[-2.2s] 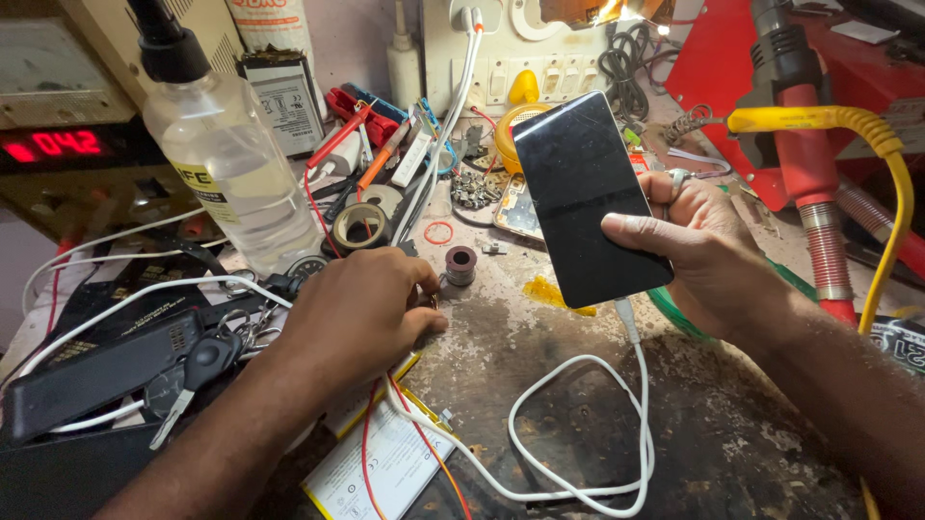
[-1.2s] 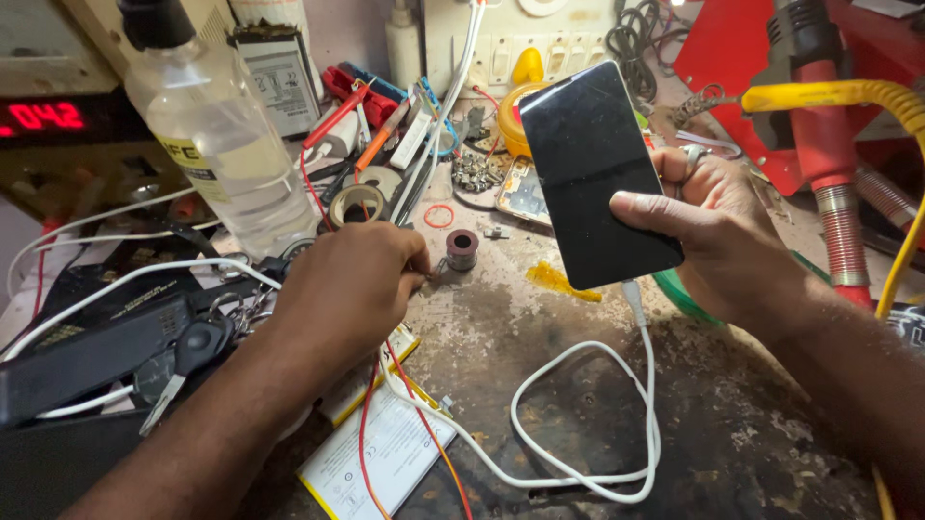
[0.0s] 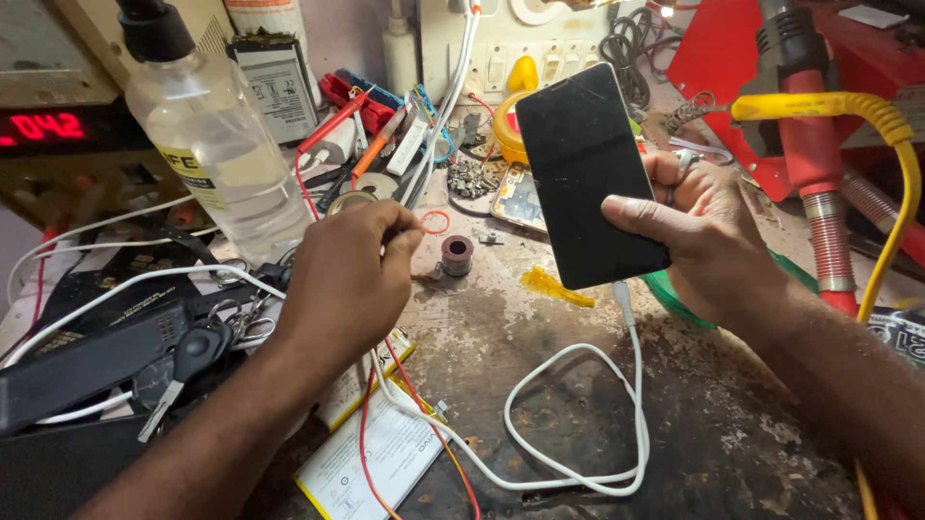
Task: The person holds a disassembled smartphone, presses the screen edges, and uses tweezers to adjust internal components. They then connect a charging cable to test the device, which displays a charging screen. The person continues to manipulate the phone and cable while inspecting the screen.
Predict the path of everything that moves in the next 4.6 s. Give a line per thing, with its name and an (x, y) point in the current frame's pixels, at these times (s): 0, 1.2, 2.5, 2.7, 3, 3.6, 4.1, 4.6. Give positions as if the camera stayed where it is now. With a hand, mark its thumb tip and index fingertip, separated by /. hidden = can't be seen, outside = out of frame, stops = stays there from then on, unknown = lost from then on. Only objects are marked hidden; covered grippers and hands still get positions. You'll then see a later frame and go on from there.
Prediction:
disassembled black smartphone: (591, 176) (518, 223) (496, 288) (495, 286) (504, 259) (508, 247) (503, 247) (541, 241)
white charging cable: (637, 393) (589, 419) (590, 448) (588, 439) (593, 424) (600, 423) (606, 423) (596, 425)
left hand: (416, 237)/(413, 230) (511, 286)/(523, 257) (487, 354)/(533, 319) (491, 353)/(515, 309) (510, 346)/(507, 250) (513, 339)/(506, 245) (530, 346)/(529, 245) (505, 312)/(458, 206)
right hand: (613, 208)/(601, 185) (568, 326)/(533, 260) (580, 300)/(530, 257) (576, 296)/(528, 252) (576, 277)/(539, 228) (591, 267)/(548, 228) (567, 265)/(546, 239) (557, 299)/(535, 296)

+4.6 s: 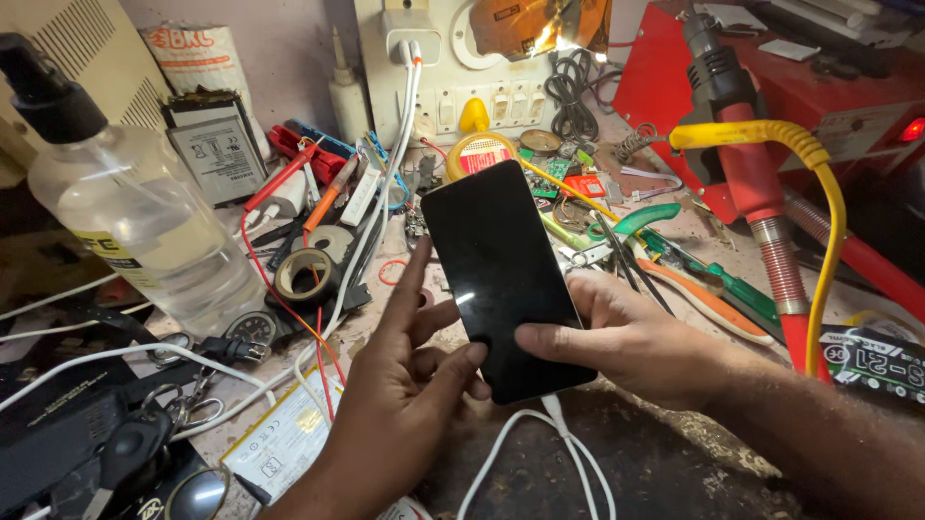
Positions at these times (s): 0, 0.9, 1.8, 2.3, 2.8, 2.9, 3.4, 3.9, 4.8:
disassembled black smartphone: (507, 280) (523, 256) (570, 311) (566, 317) (573, 317) (574, 318) (578, 317) (560, 292) (510, 251)
white charging cable: (581, 469) (571, 455) (571, 494) (572, 494) (576, 496) (577, 496) (580, 495) (570, 481) (568, 454)
left hand: (478, 357)/(421, 250) (499, 368)/(498, 308) (533, 420)/(549, 365) (534, 425)/(551, 362) (538, 428)/(546, 361) (538, 428)/(545, 361) (539, 426)/(546, 354) (527, 395)/(536, 339) (503, 363)/(504, 298)
right hand: (528, 340)/(507, 336) (533, 316)/(508, 277) (579, 226)/(598, 163) (572, 274)/(573, 187) (582, 267)/(583, 192) (585, 266)/(585, 191) (590, 266)/(589, 190) (624, 208)/(576, 185) (540, 282)/(529, 267)

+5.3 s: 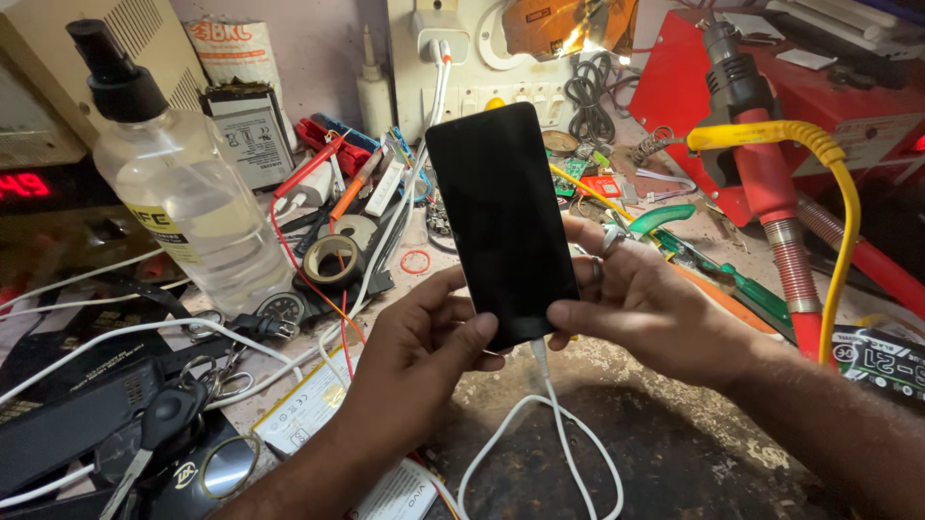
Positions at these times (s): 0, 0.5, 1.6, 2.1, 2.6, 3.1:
disassembled black smartphone: (503, 225) (511, 233) (455, 302) (502, 298) (529, 290) (595, 333)
white charging cable: (562, 438) (568, 449) (581, 474) (586, 477) (655, 461) (774, 488)
left hand: (489, 322)/(494, 273) (498, 332)/(499, 276) (471, 335)/(523, 358) (493, 338)/(506, 294) (524, 357)/(540, 322) (555, 481)/(507, 469)
right hand: (559, 312)/(532, 225) (538, 332)/(525, 240) (520, 385)/(497, 297) (556, 293)/(520, 290) (575, 265)/(546, 268) (621, 304)/(594, 295)

